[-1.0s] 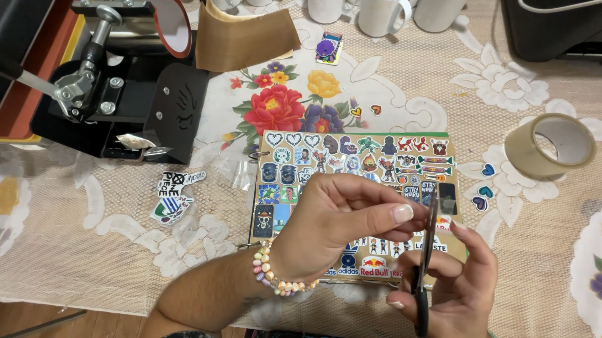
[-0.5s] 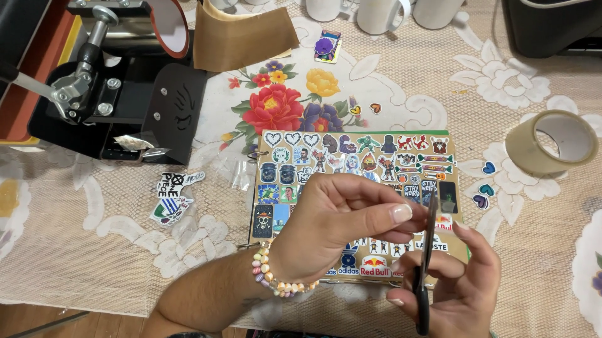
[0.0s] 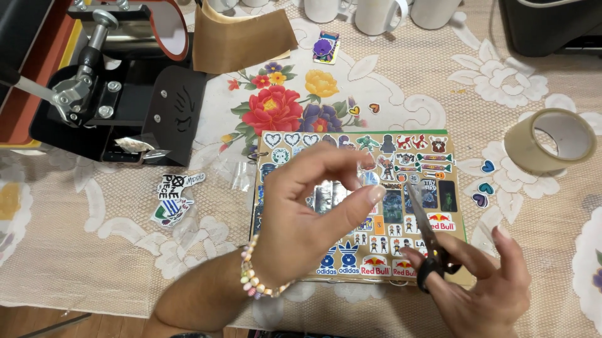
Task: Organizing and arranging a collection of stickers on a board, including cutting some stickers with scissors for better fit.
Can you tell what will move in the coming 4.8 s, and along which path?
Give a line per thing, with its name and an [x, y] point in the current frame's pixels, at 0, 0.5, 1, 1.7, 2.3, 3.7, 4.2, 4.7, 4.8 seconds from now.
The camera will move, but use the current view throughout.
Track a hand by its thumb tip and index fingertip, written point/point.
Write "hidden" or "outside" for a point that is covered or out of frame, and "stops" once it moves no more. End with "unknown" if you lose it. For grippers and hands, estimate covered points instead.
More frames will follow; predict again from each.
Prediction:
black-handled scissors: [432, 242] [420, 247] [415, 239] [386, 266] [383, 273] [404, 257] [414, 254] [577, 234] [560, 229]
small piece of clear tape: [378, 174] [380, 191] [383, 188] [404, 192] [404, 196] [372, 186] [396, 195] [392, 181] [389, 180]
left hand: [381, 193]/[372, 161] [375, 193]/[370, 109] [382, 187]/[353, 91] [383, 201]/[342, 110] [383, 202]/[349, 117] [370, 182]/[333, 76] [391, 193]/[346, 87] [381, 183]/[319, 81] [377, 182]/[313, 80]
right hand: [412, 258]/[495, 236] [430, 249]/[479, 235] [421, 248]/[459, 207] [372, 304]/[429, 217] [370, 304]/[436, 221] [422, 246]/[465, 228] [421, 281]/[440, 212] [559, 267]/outside [556, 262]/outside

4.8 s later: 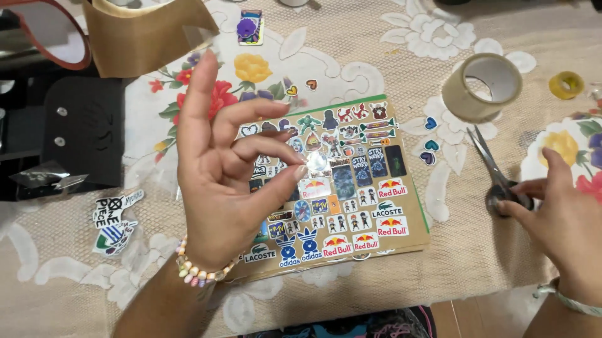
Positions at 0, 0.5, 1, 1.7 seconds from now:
black-handled scissors: [496, 175] [496, 201] stops
left hand: [302, 167]/[203, 67] [291, 163]/[192, 66] stops
right hand: [506, 202]/[545, 150] [423, 172]/[454, 117] [430, 168]/[436, 110] [437, 154]/[447, 112]

